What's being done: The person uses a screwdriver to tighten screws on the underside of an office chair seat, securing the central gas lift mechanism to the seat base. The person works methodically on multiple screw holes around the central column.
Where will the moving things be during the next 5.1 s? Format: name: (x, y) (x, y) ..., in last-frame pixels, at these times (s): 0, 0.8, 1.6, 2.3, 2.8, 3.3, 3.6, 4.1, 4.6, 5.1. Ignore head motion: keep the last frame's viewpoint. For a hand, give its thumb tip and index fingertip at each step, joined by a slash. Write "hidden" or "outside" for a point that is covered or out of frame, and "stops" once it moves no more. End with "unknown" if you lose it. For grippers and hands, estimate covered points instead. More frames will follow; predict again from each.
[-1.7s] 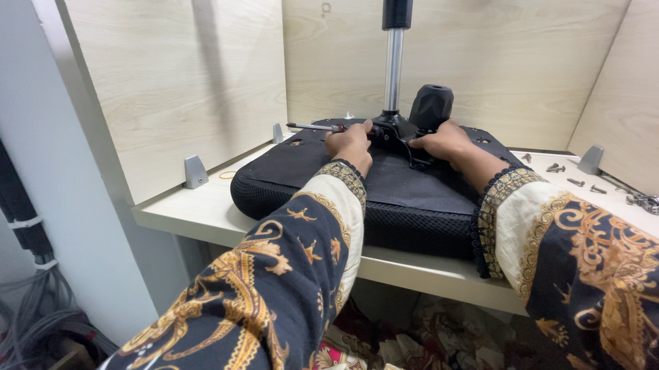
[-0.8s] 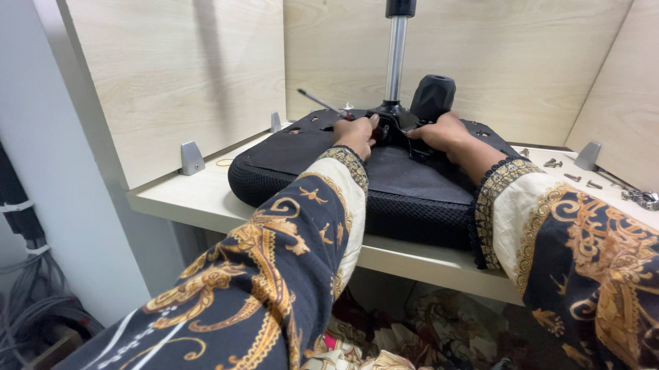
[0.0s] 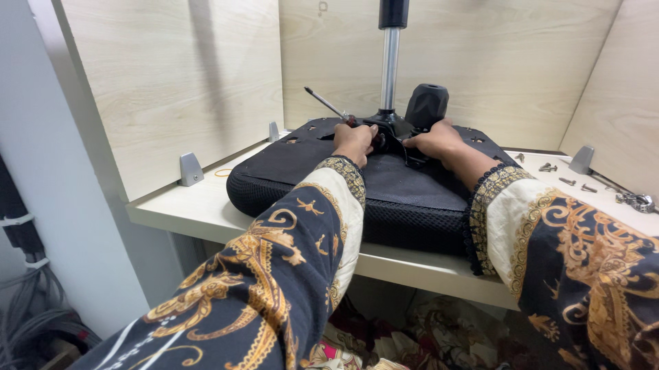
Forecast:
red and black screwdriver: (347, 119) (338, 112) (359, 109) (353, 108) (370, 106) (365, 108) (359, 107) (372, 104) stops
left hand: (373, 125)/(355, 129) (374, 119)/(351, 120) (384, 122)/(362, 115) (385, 121)/(365, 114) (391, 124)/(372, 118) (390, 121)/(370, 118) (386, 118)/(367, 118) (396, 118)/(378, 113) (393, 116)/(375, 110) (395, 122)/(379, 111)
right hand: (405, 141)/(447, 128) (406, 143)/(450, 127) (407, 144)/(450, 126) (407, 144)/(448, 127) (409, 144)/(449, 127) (408, 144)/(450, 127) (408, 145)/(449, 127) (407, 144)/(450, 127) (412, 143)/(449, 128) (426, 142)/(453, 127)

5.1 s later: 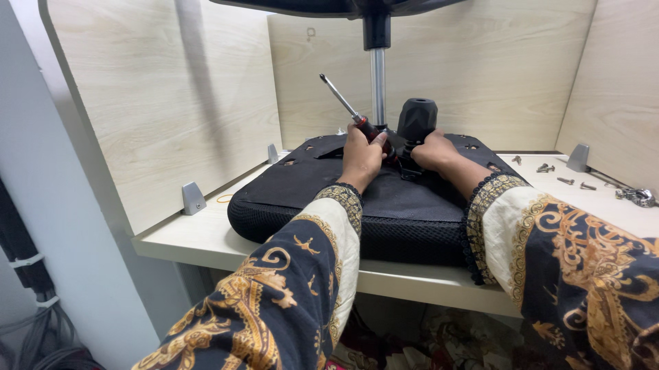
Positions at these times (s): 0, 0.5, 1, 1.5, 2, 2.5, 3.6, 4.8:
red and black screwdriver: (359, 120) (365, 122) (364, 125) (357, 115) (332, 154) (332, 154) (326, 151) (325, 151)
left hand: (384, 136)/(368, 127) (385, 137)/(369, 130) (386, 140)/(369, 131) (372, 121)/(360, 129) (339, 163)/(326, 149) (332, 163)/(324, 150) (318, 134)/(307, 139) (314, 134)/(305, 140)

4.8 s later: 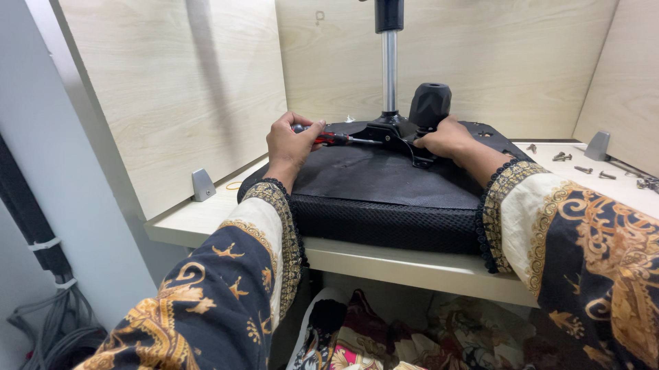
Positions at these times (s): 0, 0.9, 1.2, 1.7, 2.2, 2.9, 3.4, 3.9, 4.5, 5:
left hand: (323, 120)/(313, 127) (323, 117)/(314, 124) (320, 125)/(305, 120) (321, 134)/(313, 151) (316, 138)/(305, 139) (315, 131)/(307, 146) (314, 131)/(307, 151) (311, 129)/(306, 150) (315, 130)/(306, 142) (315, 128)/(306, 145)

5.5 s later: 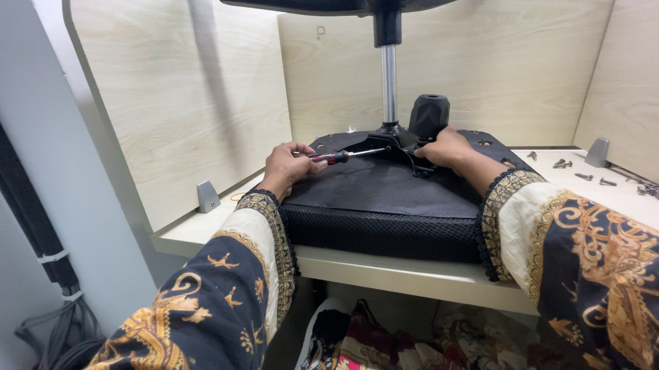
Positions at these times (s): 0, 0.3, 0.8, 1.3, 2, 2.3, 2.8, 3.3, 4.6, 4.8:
left hand: (324, 163)/(314, 158) (318, 145)/(306, 144) (319, 149)/(306, 151) (326, 159)/(314, 148) (324, 165)/(315, 154) (321, 142)/(313, 153) (321, 142)/(310, 157) (317, 148)/(314, 149) stops

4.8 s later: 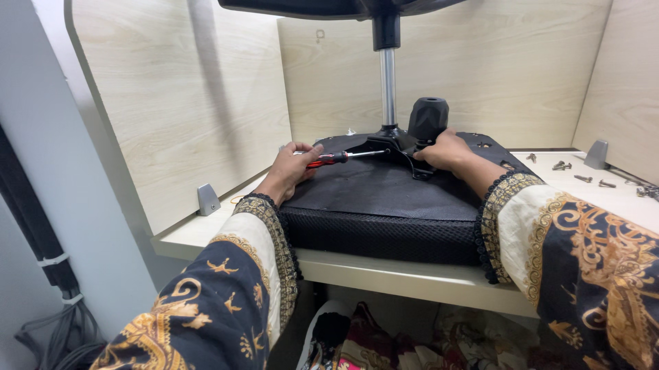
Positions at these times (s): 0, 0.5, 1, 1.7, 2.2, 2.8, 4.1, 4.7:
left hand: (320, 149)/(311, 153) (319, 152)/(306, 153) (315, 147)/(311, 161) (316, 151)/(308, 158) (318, 151)/(299, 154) (311, 145)/(302, 158) (334, 156)/(328, 159) (337, 175)/(331, 164)

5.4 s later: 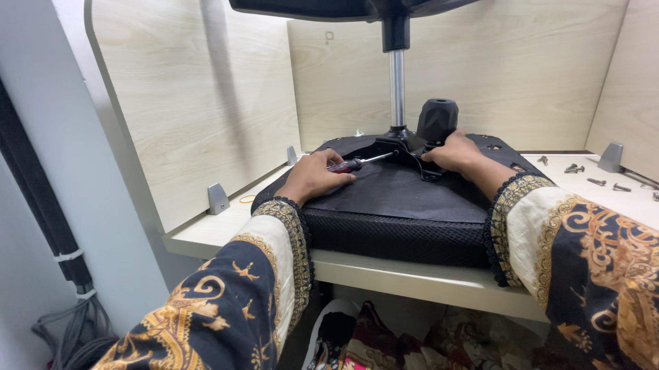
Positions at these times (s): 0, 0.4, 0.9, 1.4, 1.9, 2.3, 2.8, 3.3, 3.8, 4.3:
red and black screwdriver: (351, 164) (350, 163) (339, 144) (366, 140) (405, 146) (405, 151) (404, 152) (380, 161) (360, 153) (356, 155)
left hand: (350, 177)/(339, 163) (345, 173)/(334, 153) (335, 144)/(331, 167) (389, 169)/(362, 169) (430, 187)/(393, 164) (434, 188)/(388, 159) (430, 185)/(389, 159) (382, 182)/(366, 167) (358, 177)/(345, 162) (352, 177)/(340, 160)
right hand: (425, 157)/(459, 138) (424, 158)/(458, 140) (421, 157)/(457, 139) (433, 154)/(441, 145) (437, 156)/(438, 153) (437, 155)/(450, 152) (425, 157)/(437, 155) (415, 165)/(452, 164) (400, 165)/(432, 167) (413, 161)/(425, 169)

